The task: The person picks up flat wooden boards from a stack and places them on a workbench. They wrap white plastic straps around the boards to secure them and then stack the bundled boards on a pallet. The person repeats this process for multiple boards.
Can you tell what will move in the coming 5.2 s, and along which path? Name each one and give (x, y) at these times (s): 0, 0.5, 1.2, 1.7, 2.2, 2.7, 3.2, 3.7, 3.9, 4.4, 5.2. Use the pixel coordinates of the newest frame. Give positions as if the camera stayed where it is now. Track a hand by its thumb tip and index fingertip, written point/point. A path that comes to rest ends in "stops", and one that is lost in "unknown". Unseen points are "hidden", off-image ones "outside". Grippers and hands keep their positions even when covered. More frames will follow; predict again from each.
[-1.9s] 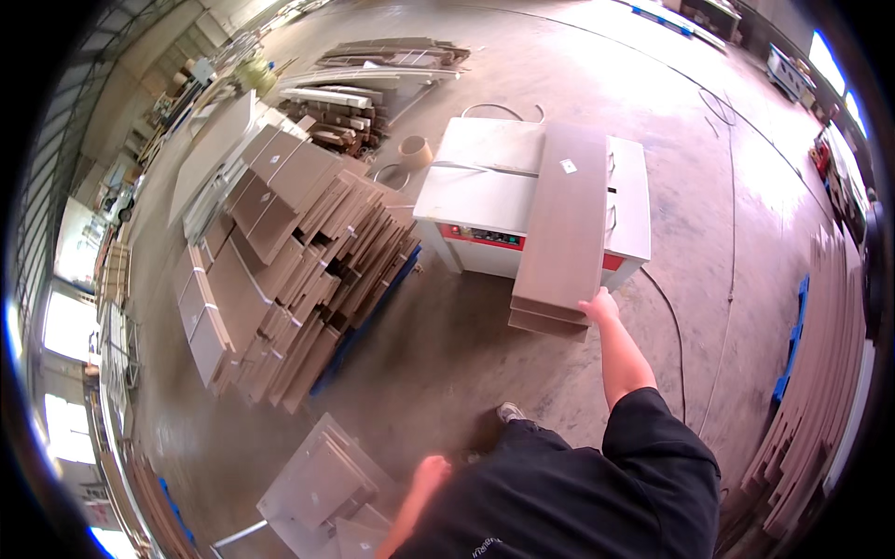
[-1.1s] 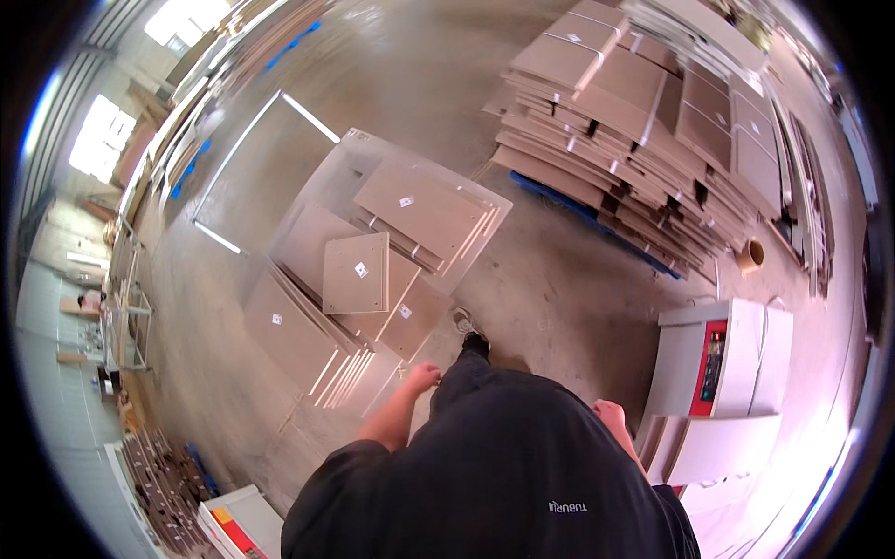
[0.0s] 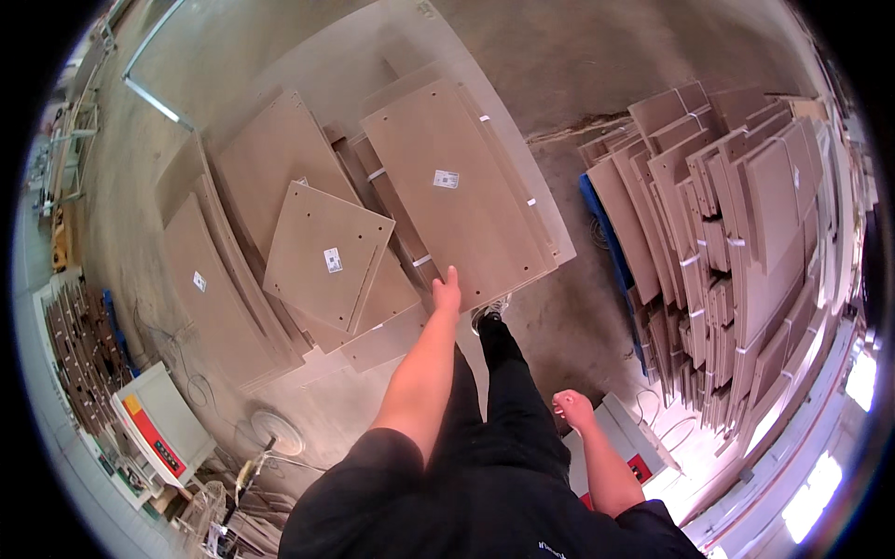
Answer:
brown board with label and drilled holes: (450, 189) (383, 225) (333, 241) (333, 241) hidden hidden hidden hidden hidden hidden hidden
brown board with white label: hidden (472, 194) (497, 268) (594, 484) outside outside (577, 548) (577, 543) (577, 546) (575, 545) (565, 546)
left hand: (451, 267)/(446, 280) (367, 314)/(383, 315) (427, 338)/(448, 336) (542, 480)/(557, 464) outside/(558, 557) (562, 547)/(563, 544) (573, 523)/(584, 515) (576, 525)/(585, 518) (577, 527)/(585, 519) (582, 530)/(588, 521) (570, 532)/(573, 523)
right hand: (557, 399)/(555, 403) (535, 274)/(536, 282) (558, 369)/(552, 363) (554, 546)/(552, 534) outside outside/(530, 553) (520, 546)/(513, 553) (516, 535)/(515, 540) (521, 543)/(516, 545) (531, 546)/(518, 539) (508, 544)/(502, 531)

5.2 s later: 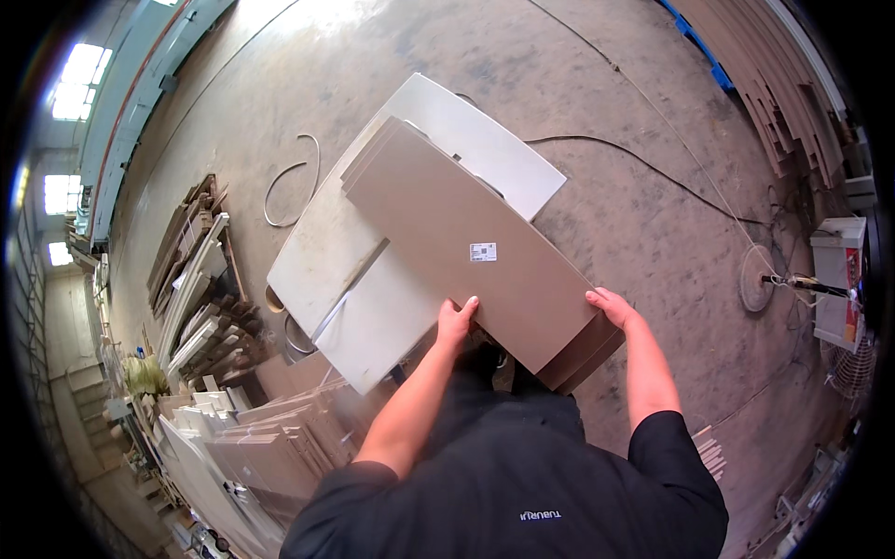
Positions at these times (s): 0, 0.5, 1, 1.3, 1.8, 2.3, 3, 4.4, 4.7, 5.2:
brown board with white label: (473, 247) (456, 229) (456, 229) (456, 229) (456, 229) (456, 229) (456, 229) (456, 229) (481, 241) (481, 239)
stack of long brown boards: (478, 257) (457, 233) (457, 233) (457, 233) (457, 233) (457, 233) (457, 233) (457, 233) (486, 250) (490, 250)
white plastic strap: (331, 316) (331, 316) (354, 298) (271, 343) (325, 251) (346, 213) (368, 238) (403, 197) (406, 200) (416, 197)
left hand: (475, 299)/(468, 298) (357, 324)/(356, 322) (304, 350)/(305, 352) (245, 342)/(240, 330) (248, 336)/(245, 318) (221, 341)/(213, 328) (253, 329)/(241, 314) (392, 357)/(395, 342) (402, 362)/(406, 346) (427, 391)/(435, 374)
right hand: (588, 295)/(588, 297) (615, 299)/(624, 289) (459, 294)/(457, 273) (343, 293)/(328, 279) (423, 203)/(419, 202) (483, 135)/(480, 130) (470, 156)/(470, 155) (576, 312)/(592, 304) (584, 366)/(605, 365) (574, 358)/(591, 366)

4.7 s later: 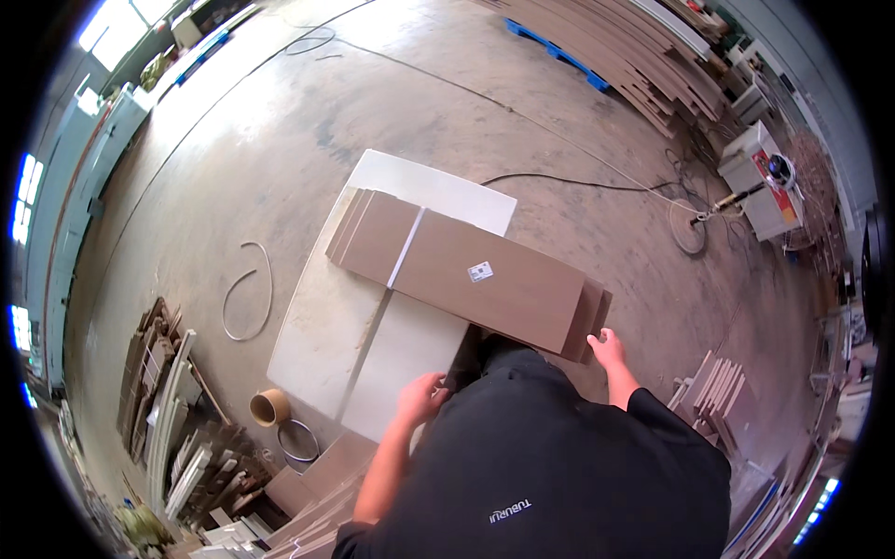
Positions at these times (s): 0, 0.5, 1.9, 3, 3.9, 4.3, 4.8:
brown board with white label: (468, 271) (464, 273) (398, 251) (367, 231) stops
stack of long brown boards: (475, 277) (474, 280) (411, 261) (379, 237) stops
white plastic strap: (406, 247) (408, 246) (335, 215) (311, 205) stops
white plastic strap: hidden hidden hidden (367, 373) (390, 272) (376, 263) (388, 275)
left hand: (447, 391)/(444, 377) (480, 408)/(479, 391) (479, 416)/(472, 404) (320, 447)/(322, 447) (282, 394)/(263, 382) (262, 398)/(241, 397) (266, 370)/(252, 368)
right hand: (590, 337)/(604, 330) (578, 337)/(592, 342) (506, 309)/(515, 314) (501, 305)/(501, 290) (459, 188)/(456, 189) (451, 160)/(450, 159) (441, 183)/(440, 182)

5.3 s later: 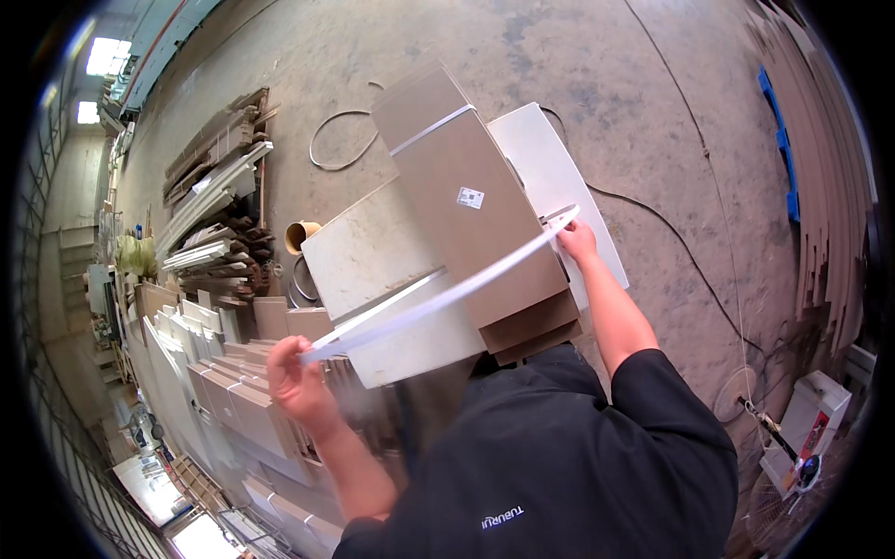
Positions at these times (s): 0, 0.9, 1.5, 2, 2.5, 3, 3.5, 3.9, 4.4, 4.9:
brown board with white label: (467, 204) (467, 201) (466, 221) (468, 212) (466, 219) (442, 260) (429, 292) (418, 383) (426, 402) (404, 437)
stack of long brown boards: (474, 219) (474, 215) (474, 236) (478, 228) (477, 235) (452, 280) (433, 307) (420, 385) (430, 402) (406, 437)
white plastic strap: (432, 127) (431, 128) (413, 144) (419, 148) (418, 157) (400, 205) (395, 234) (389, 319) (391, 347) (347, 409)
white plastic strap: (454, 292) (492, 239) (481, 246) (491, 235) (489, 235) (451, 280) (431, 329) (421, 427) (432, 440) (419, 464)
left hand: (315, 353)/(297, 341) (491, 380)/(490, 366) (476, 412)/(473, 404) (496, 436)/(493, 431) (506, 461)/(507, 459) (477, 382)/(488, 375) (444, 399)/(443, 392) (435, 481)/(442, 474) (443, 497)/(459, 490) (450, 509)/(461, 499)
right hand: (554, 227)/(560, 225) (572, 304)/(575, 316) (570, 295)/(571, 304) (577, 277)/(581, 281) (576, 279)/(580, 282) (536, 329)/(537, 335) (498, 401)/(519, 405) (454, 259)/(463, 248) (425, 210)/(456, 204) (333, 252)/(357, 230)

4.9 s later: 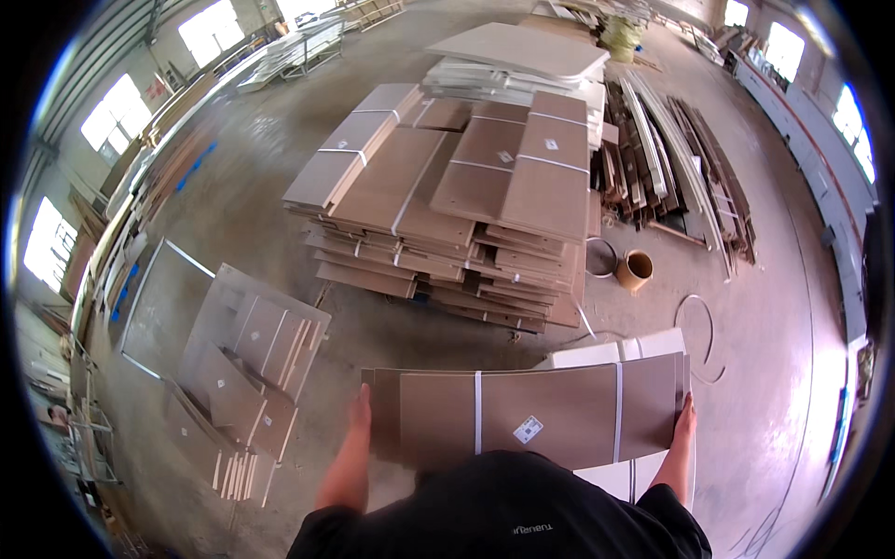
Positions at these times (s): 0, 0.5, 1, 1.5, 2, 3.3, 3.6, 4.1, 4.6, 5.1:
brown board with white label: (529, 416) (426, 324) (386, 233) (407, 167) (401, 141) stops
stack of long brown boards: (526, 416) (427, 324) (383, 233) (403, 173) (397, 152) stops
white plastic strap: (618, 411) (506, 290) (424, 189) (417, 112) (415, 106) stops
white plastic strap: (478, 412) (367, 338) (339, 259) (388, 190) (387, 160) (391, 147) stops
left hand: (362, 386)/(365, 392) (306, 355)/(319, 352) (299, 342)/(310, 336) (342, 258)/(354, 260) (375, 248)/(377, 262) (362, 420)/(364, 422) (367, 424)/(370, 426) (343, 415)/(349, 415) (301, 366)/(305, 368) (283, 394)/(286, 394)
right hand: (689, 391)/(684, 400) (610, 243)/(614, 251) (475, 126)/(485, 137) (430, 74)/(443, 72) (415, 162)/(437, 157) (328, 215)/(321, 189) (334, 212)/(326, 189) (325, 280)/(326, 271) (350, 310)/(363, 315) (353, 319)/(363, 324)

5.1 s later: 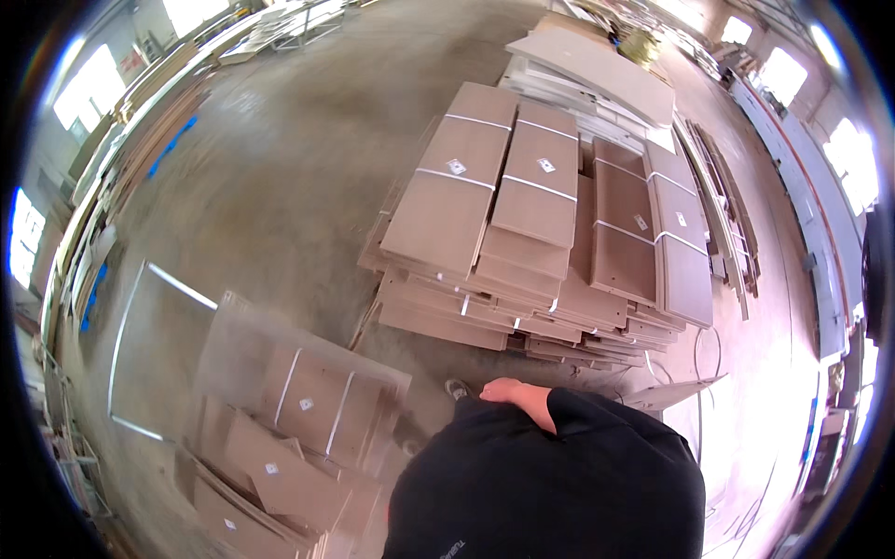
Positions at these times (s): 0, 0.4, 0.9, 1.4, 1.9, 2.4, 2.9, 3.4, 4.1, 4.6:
black smartphone: hidden hidden (385, 547) outside outside outside hidden hidden hidden hidden
left hand: (397, 489)/(395, 485) (395, 520)/(388, 513) (386, 552)/(388, 546) outside outside outside unknown
right hand: (483, 397)/(489, 398) (487, 419)/(486, 415) (485, 418)/(488, 417) (450, 419)/(452, 419) (448, 514)/(449, 508) outside outside unknown

